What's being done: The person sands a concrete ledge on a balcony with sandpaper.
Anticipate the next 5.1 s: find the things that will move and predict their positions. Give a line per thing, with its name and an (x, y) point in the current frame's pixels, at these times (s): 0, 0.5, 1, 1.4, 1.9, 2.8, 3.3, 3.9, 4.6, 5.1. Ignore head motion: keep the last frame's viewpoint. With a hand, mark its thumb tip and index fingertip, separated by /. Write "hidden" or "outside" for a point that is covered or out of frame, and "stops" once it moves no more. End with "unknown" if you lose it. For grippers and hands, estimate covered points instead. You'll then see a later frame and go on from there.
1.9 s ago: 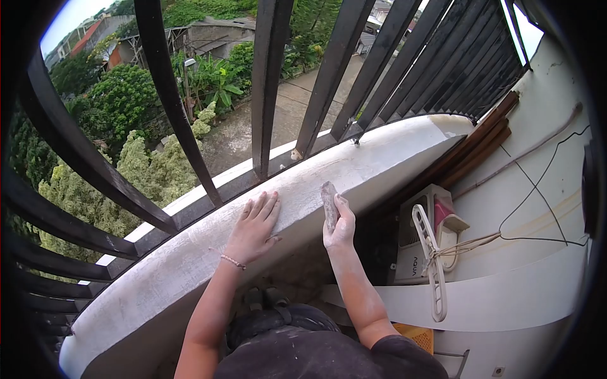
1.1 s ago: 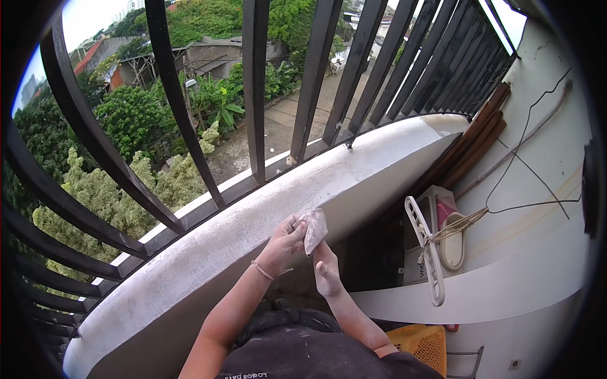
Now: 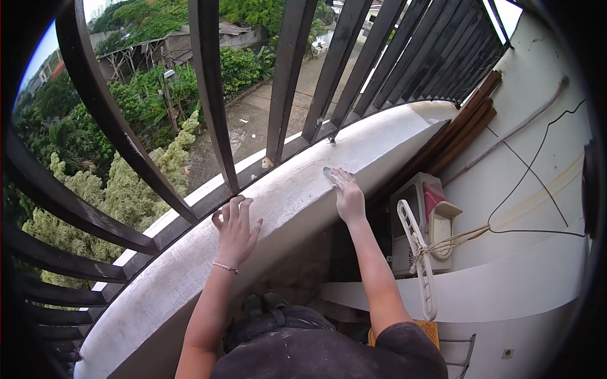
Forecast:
folded gray sandpaper: (335, 178) (314, 186) (300, 199) (312, 176) (298, 181) (287, 170) (276, 175) (269, 197) (238, 190) (218, 185)
left hand: (259, 222)/(249, 202) (258, 221)/(250, 201) (260, 222)/(250, 201) (260, 222)/(249, 202) (259, 223)/(250, 204) (254, 226)/(243, 204) (244, 241)/(225, 213) (241, 238)/(222, 212) (224, 243)/(198, 225) (223, 241)/(197, 226)
right hand: (333, 185)/(331, 170) (314, 195)/(311, 181) (299, 207)/(302, 189) (294, 187)/(310, 166) (284, 189)/(291, 170) (272, 184)/(276, 170) (263, 192)/(262, 174) (253, 212)/(250, 194) (223, 194)/(213, 176) (210, 206)/(200, 186)

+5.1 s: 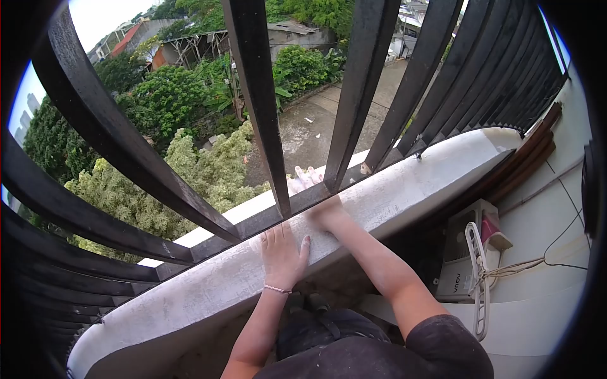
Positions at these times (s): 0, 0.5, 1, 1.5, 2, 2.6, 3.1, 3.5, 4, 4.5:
folded gray sandpaper: (308, 182) (310, 217) (307, 218) (304, 220) (309, 217) (315, 214) (312, 216) (312, 216) (310, 211) (306, 178)
left hand: (307, 239)/(282, 219) (305, 241)/(281, 220) (292, 242)/(276, 224) (291, 253)/(279, 235) unknown
right hand: (297, 201)/(289, 180) (303, 223)/(300, 208) (297, 203)/(284, 187) (294, 227)/(294, 220) (301, 209)/(292, 192) (303, 220)/(302, 211) (297, 222)/(300, 216) (298, 229)/(296, 215) (292, 220)/(296, 211) (292, 198)/(288, 181)

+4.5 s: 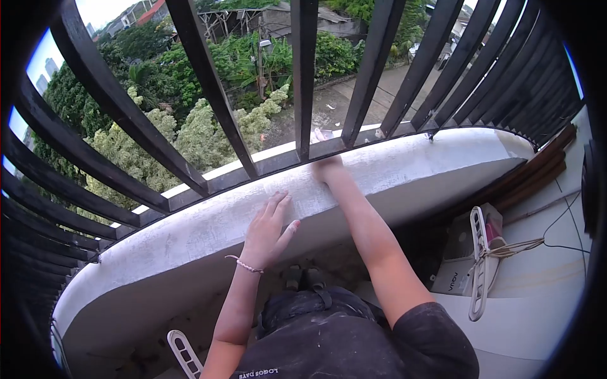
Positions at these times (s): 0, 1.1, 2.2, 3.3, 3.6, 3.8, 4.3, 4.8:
folded gray sandpaper: (324, 137) hidden (273, 180) (351, 200) (407, 214) (419, 228) (427, 244) (425, 242)
left hand: (295, 223)/(287, 198) (334, 171)/(324, 160) (250, 214)/(230, 192) (285, 198)/(258, 179) (334, 166)/(310, 157) (361, 155)/(338, 140) (425, 160)/(409, 138) (451, 195)/(442, 164)
right hand: (310, 153)/(307, 138) (348, 147)/(351, 142) (267, 190)/(258, 182) (340, 220)/(339, 199) (399, 225)/(400, 207) (414, 235)/(413, 222) (427, 247)/(424, 238) (426, 245)/(422, 233)

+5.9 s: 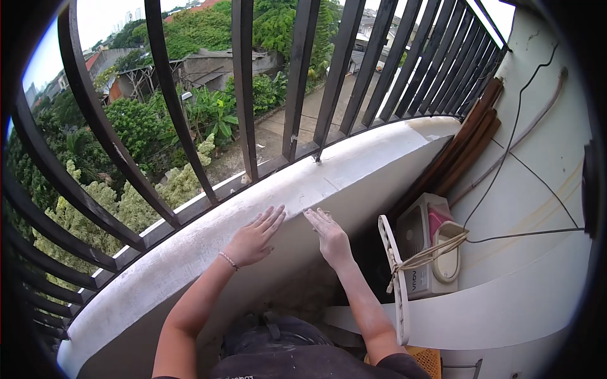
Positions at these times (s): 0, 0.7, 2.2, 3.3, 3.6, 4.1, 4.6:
folded gray sandpaper: (318, 217) (295, 211) (333, 181) (268, 199) (261, 198) (249, 198) (171, 248)
left hand: (275, 249)/(283, 214) (260, 245)/(255, 207) (259, 243)/(246, 208) (207, 278)/(181, 236) (206, 277)/(180, 234) (194, 282)/(158, 254) (146, 327)/(114, 297)
right hand: (319, 227)/(309, 212) (300, 221)/(285, 215) (323, 187)/(323, 178) (260, 220)/(252, 204) (276, 181)/(284, 183) (239, 205)/(243, 200) (178, 266)/(165, 254)

